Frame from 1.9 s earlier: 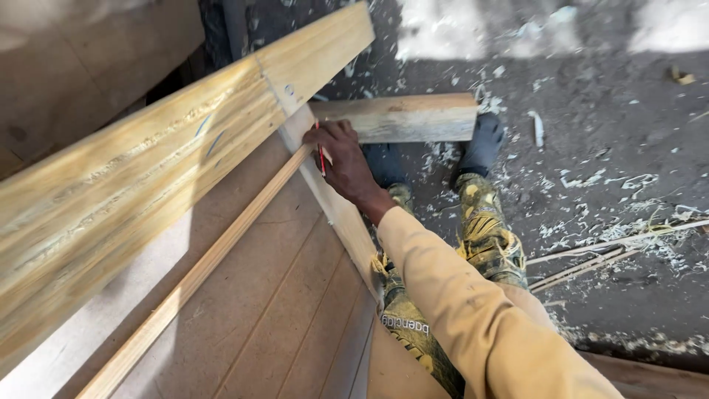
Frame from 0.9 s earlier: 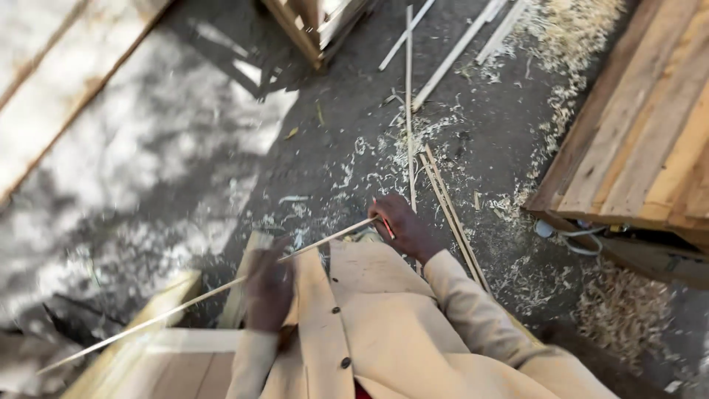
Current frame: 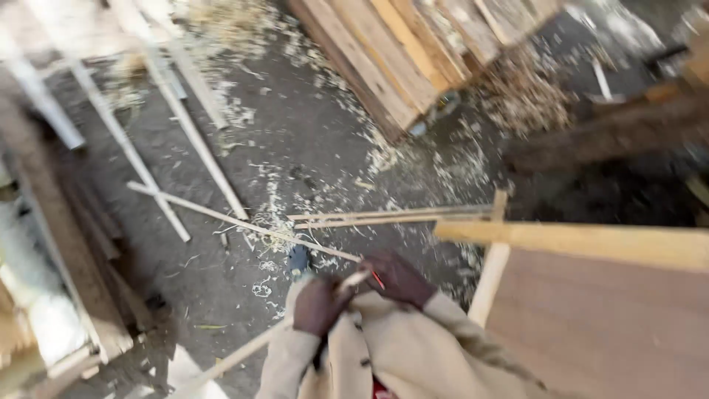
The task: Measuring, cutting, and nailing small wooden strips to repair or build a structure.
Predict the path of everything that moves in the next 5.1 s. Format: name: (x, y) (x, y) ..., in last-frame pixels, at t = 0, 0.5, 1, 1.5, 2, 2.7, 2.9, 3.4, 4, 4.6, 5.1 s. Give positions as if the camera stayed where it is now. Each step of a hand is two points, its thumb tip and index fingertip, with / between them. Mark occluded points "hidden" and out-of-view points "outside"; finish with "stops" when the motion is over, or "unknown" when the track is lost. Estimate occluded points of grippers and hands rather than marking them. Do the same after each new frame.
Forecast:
thin wooden strip with mitred end: (244, 352) (174, 158) (249, 46) outside outside outside outside outside outside stops
red pencil: (377, 277) (369, 145) (477, 9) outside outside outside outside outside stops
left hand: (350, 289)/(342, 284) (298, 161)/(296, 158) (315, 51)/(313, 47) outside outside outside outside outside outside stops
right hand: (366, 276)/(363, 269) (356, 129)/(356, 131) outside outside outside outside outside outside outside outside outside

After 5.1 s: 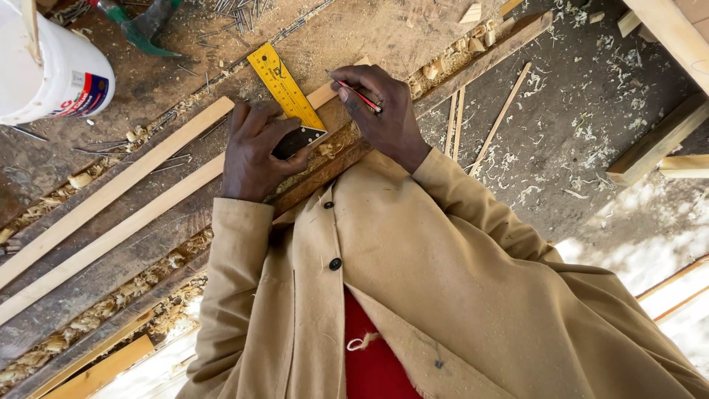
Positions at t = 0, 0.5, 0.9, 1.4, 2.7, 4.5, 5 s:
thin wooden strip with mitred end: (138, 217) (154, 206) (150, 214) (121, 245) (235, 139) hidden hidden
red pencil: (358, 95) (350, 131) (360, 138) (332, 100) hidden hidden hidden
yellow try square with black handle: (288, 102) (290, 101) (293, 102) (293, 92) (157, 45) stops
left hand: (300, 147)/(296, 125) (302, 151)/(295, 124) (303, 153)/(293, 124) (264, 147)/(215, 131) (382, 18)/outside unknown
right hand: (344, 92)/(336, 76) (330, 127)/(331, 123) (328, 131)/(322, 122) (300, 111)/(308, 99) outside outside outside

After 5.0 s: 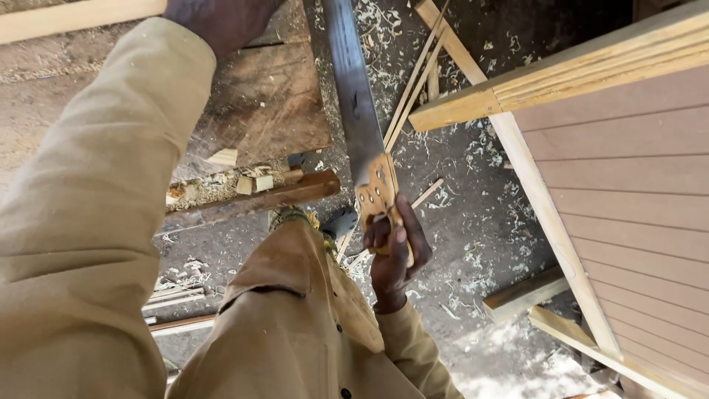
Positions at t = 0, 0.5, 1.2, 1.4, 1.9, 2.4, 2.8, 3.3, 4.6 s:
thin wooden strip with mitred end: hidden hidden outside outside outside outside outside (3, 28) outside
hand saw with wooden handle: (361, 122) (357, 113) (349, 49) (347, 76) (347, 75) (340, 54) (342, 21) (346, 70) (353, 135)
right hand: (406, 230)/(400, 196) (404, 229)/(396, 199) (393, 177)/(387, 148) (395, 210)/(387, 183) (398, 212)/(388, 183) (388, 191)/(382, 164) (389, 159)/(384, 131) (392, 199)/(387, 173) (400, 261)/(397, 239)

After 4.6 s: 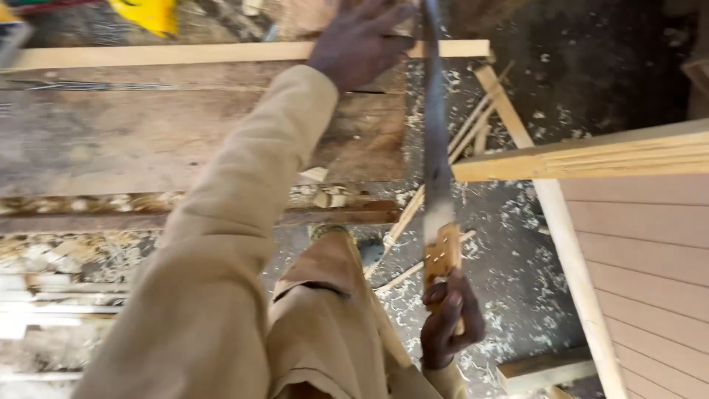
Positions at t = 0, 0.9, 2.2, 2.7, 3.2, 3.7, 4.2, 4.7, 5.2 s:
thin wooden strip with mitred end: (194, 52) (198, 57) (206, 49) (215, 50) (200, 50) (137, 130) (149, 171) outside outside
hand saw with wooden handle: (438, 172) (442, 112) (439, 181) (446, 136) (470, 88) (408, 9) outside hidden hidden
left hand: (402, 64)/(407, 51) (406, 61)/(408, 49) (401, 59)/(404, 51) (409, 60)/(410, 51) (413, 49)/(418, 35) (219, 96)/(225, 84) (138, 168)/(148, 161) (436, 375)/(460, 389) outside
right hand: (461, 288)/(459, 268) (465, 225)/(457, 200) (461, 297)/(456, 272) (464, 250)/(459, 226) (478, 192)/(476, 168) (421, 149)/(423, 120) (274, 173)/(290, 114) outside outside

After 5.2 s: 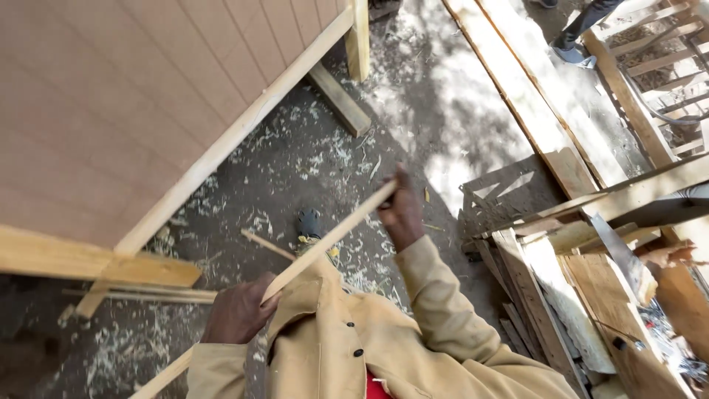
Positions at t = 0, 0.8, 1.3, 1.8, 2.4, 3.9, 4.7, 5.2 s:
thin wooden strip with mitred end: (271, 288) outside outside outside outside outside outside (367, 148)
left hand: (280, 292)/(271, 280) outside outside outside outside outside (307, 88)/(304, 88) (359, 157)/(346, 171)
right hand: (401, 166)/(393, 177) (392, 47)/(392, 50) outside outside outside outside outside (337, 140)/(330, 142)

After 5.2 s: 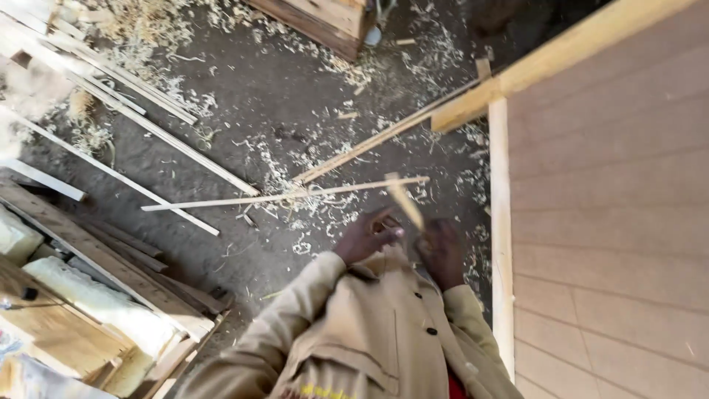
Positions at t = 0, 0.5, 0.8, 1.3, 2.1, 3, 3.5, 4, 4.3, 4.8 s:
thin wooden strip with mitred end: (407, 205) (229, 76) outside outside outside outside stops
left hand: (399, 226)/(399, 214) (154, 77)/(170, 75) outside outside outside outside outside outside outside outside
right hand: (425, 238)/(430, 232) (370, 107)/(367, 86) outside outside outside outside outside outside outside outside

